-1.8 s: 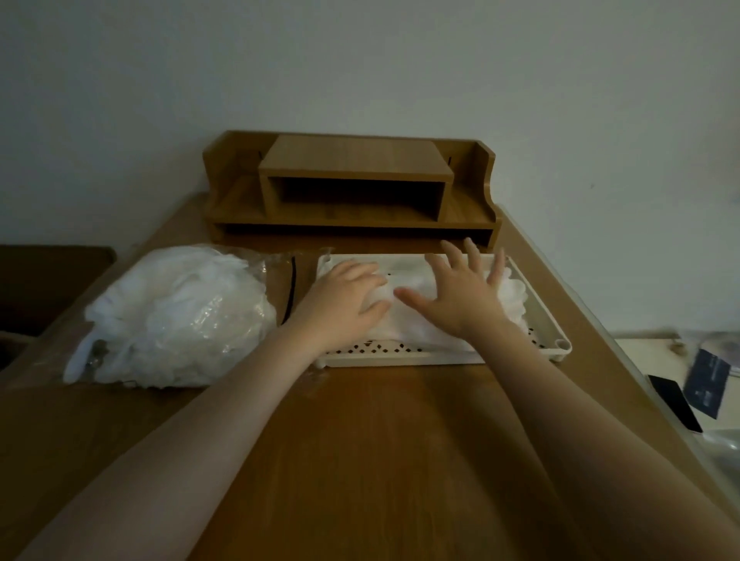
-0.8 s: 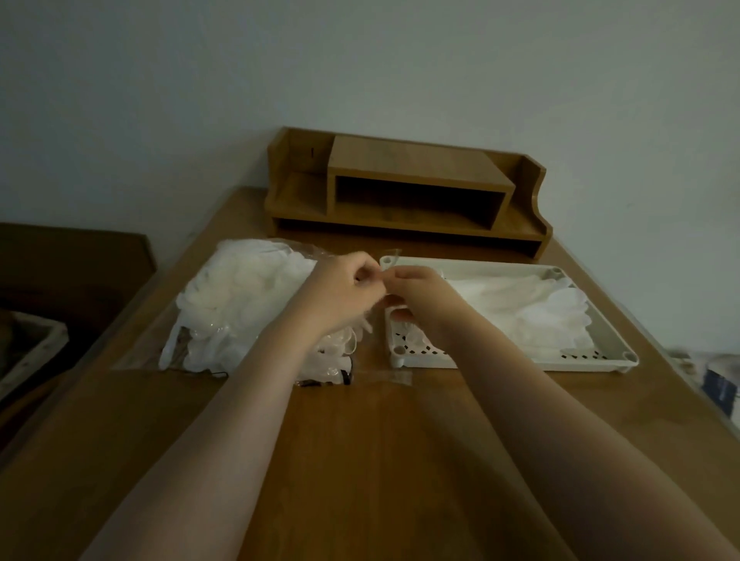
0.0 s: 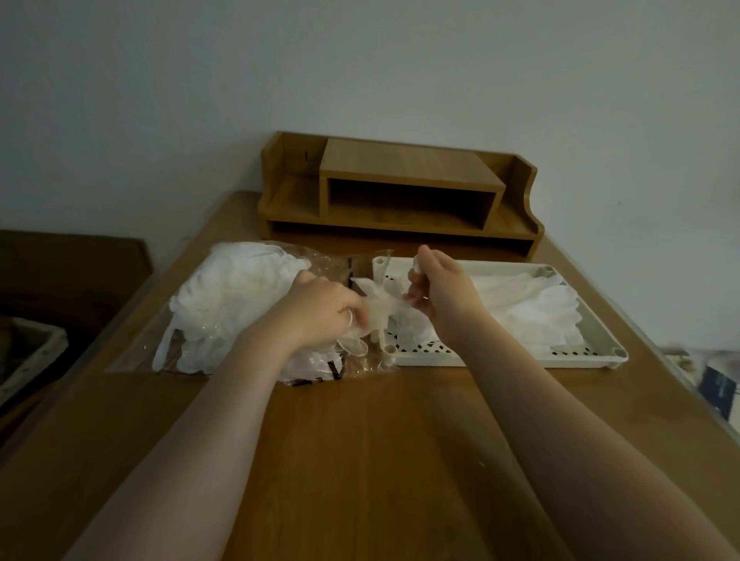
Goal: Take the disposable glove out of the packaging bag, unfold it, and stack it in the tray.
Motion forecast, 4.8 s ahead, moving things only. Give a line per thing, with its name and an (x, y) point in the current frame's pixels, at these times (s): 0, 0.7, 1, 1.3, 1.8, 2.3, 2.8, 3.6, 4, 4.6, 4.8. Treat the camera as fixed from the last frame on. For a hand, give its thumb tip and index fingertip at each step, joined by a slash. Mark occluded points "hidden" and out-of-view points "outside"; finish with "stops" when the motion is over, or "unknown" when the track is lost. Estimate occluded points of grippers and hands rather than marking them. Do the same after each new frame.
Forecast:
white disposable glove: (387, 303) (407, 263) (443, 250) (457, 263) (473, 269) (512, 224) (515, 283) (495, 291) (485, 308) (473, 309) (474, 311)
left hand: (349, 306)/(373, 326) (359, 316)/(337, 337) (437, 258)/(432, 247) (463, 251)/(460, 208) (469, 187)/(474, 199) (449, 168)/(467, 180) (494, 201)/(489, 222) (463, 269)/(467, 273) (445, 310)/(448, 318) (478, 322)/(447, 281) (475, 332)/(434, 276)
right hand: (419, 251)/(411, 272) (420, 256)/(413, 255) (440, 247)/(412, 247) (439, 271)/(424, 270) (493, 247)/(444, 247) (509, 205)/(489, 229) (537, 281)/(512, 284) (532, 306)/(522, 292) (515, 327)/(509, 336) (468, 344)/(472, 282) (489, 343)/(497, 278)

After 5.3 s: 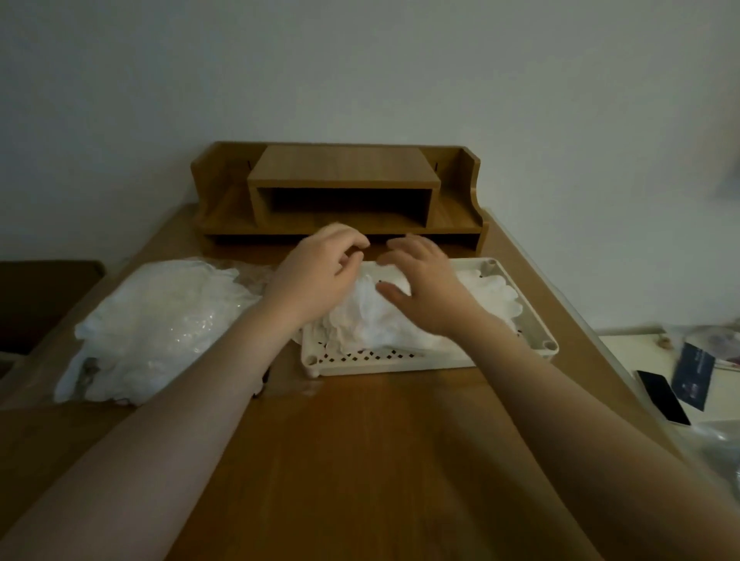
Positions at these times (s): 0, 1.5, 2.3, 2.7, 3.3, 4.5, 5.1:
white disposable glove: hidden (326, 300) (357, 308) (411, 282) (413, 310) (422, 312) (422, 312)
left hand: (358, 245)/(370, 232) (298, 227)/(327, 240) (376, 241)/(362, 242) (384, 231)/(389, 233) (363, 294)/(391, 306) (251, 246)/(275, 244) (288, 310)/(263, 310)
right hand: (373, 277)/(373, 251) (367, 229)/(343, 239) (335, 242)/(336, 261) (441, 252)/(440, 259) (436, 345)/(447, 344) (254, 341)/(266, 339) (318, 269)/(299, 276)

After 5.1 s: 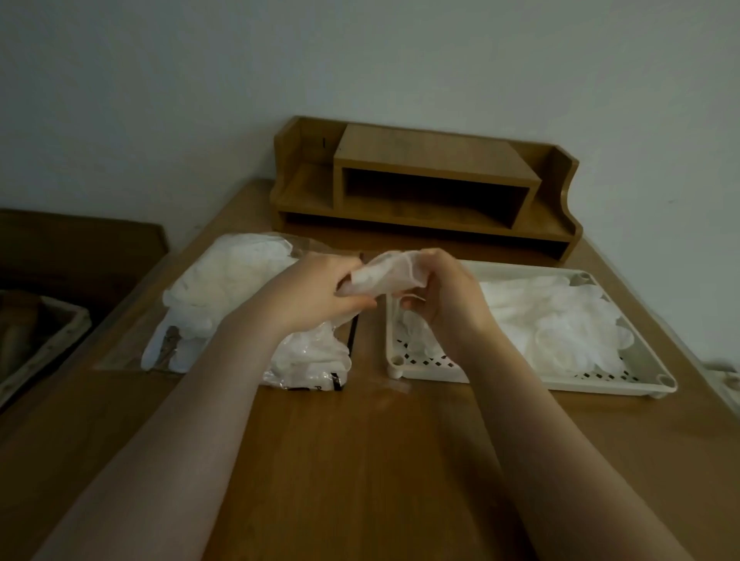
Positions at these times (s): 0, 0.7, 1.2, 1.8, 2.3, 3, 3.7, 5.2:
white disposable glove: (387, 274) (522, 265) (574, 272) (616, 201) (534, 316) (546, 319) stops
white disposable glove: hidden hidden hidden hidden hidden hidden (389, 305) (396, 281)
left hand: (379, 302)/(355, 298) (545, 224)/(499, 143) (547, 160)/(548, 175) (519, 188)/(533, 189) (442, 283)/(440, 297) (418, 201)/(426, 187) (439, 279)/(428, 239) (384, 280)/(365, 288)
right hand: (415, 261)/(393, 266) (502, 212)/(497, 223) (515, 255)/(486, 253) (618, 207)/(605, 194) (508, 306)/(526, 344) (377, 312)/(366, 298) (421, 242)/(412, 259) (435, 232)/(415, 239)

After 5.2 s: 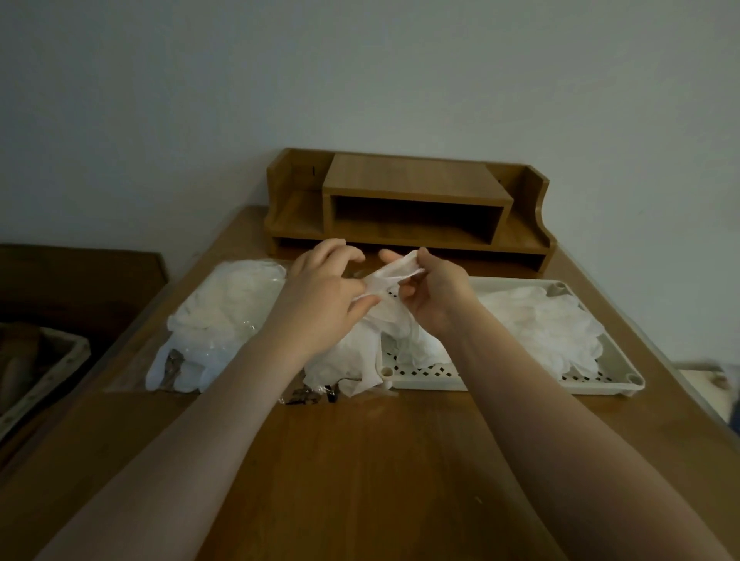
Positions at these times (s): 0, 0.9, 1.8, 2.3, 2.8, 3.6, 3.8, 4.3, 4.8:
white disposable glove: (384, 298) (453, 284) (522, 323) (481, 326) (483, 328) (516, 331) stops
white disposable glove: hidden hidden hidden hidden hidden (361, 335) (363, 331) (386, 317) (412, 309)
left hand: (372, 298)/(356, 306) (497, 215)/(480, 208) (481, 284)/(478, 291) (436, 278)/(433, 256) (467, 345)/(432, 296) (369, 250)/(381, 250) (376, 269)/(384, 258) (396, 296)/(395, 247) (349, 230)/(362, 254)
right hand: (417, 252)/(399, 259) (517, 202)/(505, 211) (526, 301)/(521, 300) (501, 278)/(500, 255) (493, 347)/(507, 296) (371, 295)/(367, 307) (376, 287)/(370, 300) (390, 262)/(378, 274) (419, 259)/(393, 284)

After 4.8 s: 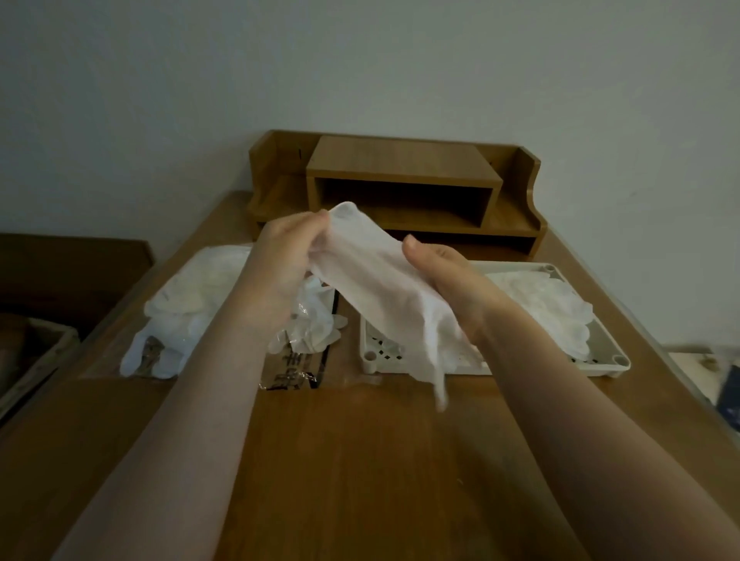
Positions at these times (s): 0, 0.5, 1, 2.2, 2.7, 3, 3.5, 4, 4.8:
white disposable glove: (387, 289) (449, 314) (501, 302) (474, 311) (503, 307) stops
white disposable glove: hidden hidden hidden hidden hidden (318, 325) (357, 280) (397, 292) (500, 310)
left hand: (327, 210)/(341, 235) (406, 235)/(400, 254) (415, 278)/(445, 291) (464, 342)/(415, 276) (346, 231)/(364, 221) (313, 238)/(335, 234) (336, 243)/(345, 249) (390, 231)/(396, 238) (437, 224)/(461, 243)
right hand: (397, 239)/(373, 265) (448, 289)/(414, 318) (531, 285)/(530, 290) (491, 351)/(501, 274) (354, 296)/(344, 297) (325, 291)/(322, 301) (361, 230)/(365, 225) (384, 236)/(374, 213) (518, 282)/(496, 294)

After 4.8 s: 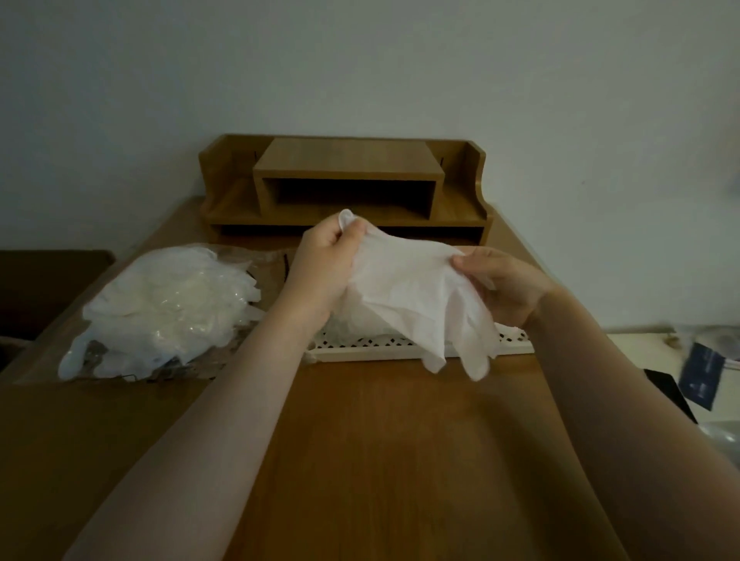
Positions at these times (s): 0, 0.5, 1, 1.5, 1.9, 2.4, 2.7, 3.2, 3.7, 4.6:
white disposable glove: (414, 291) (447, 262) (453, 205) (426, 282) (419, 298) stops
left hand: (358, 214)/(382, 232) (386, 222)/(384, 250) (397, 207)/(401, 207) (370, 267)/(384, 272) (361, 312)/(371, 322) (394, 312)/(349, 334) (385, 293)/(373, 272) (255, 236)/(269, 227) (267, 265)/(279, 258) (275, 286)/(265, 294)
right hand: (433, 264)/(416, 277) (487, 216)/(479, 238) (489, 175)/(477, 184) (465, 280)/(453, 286) (456, 278)/(456, 288) (437, 328)/(460, 275) (449, 278)/(440, 255) (271, 304)/(265, 304) (257, 290)/(257, 290) (326, 262)/(316, 266)

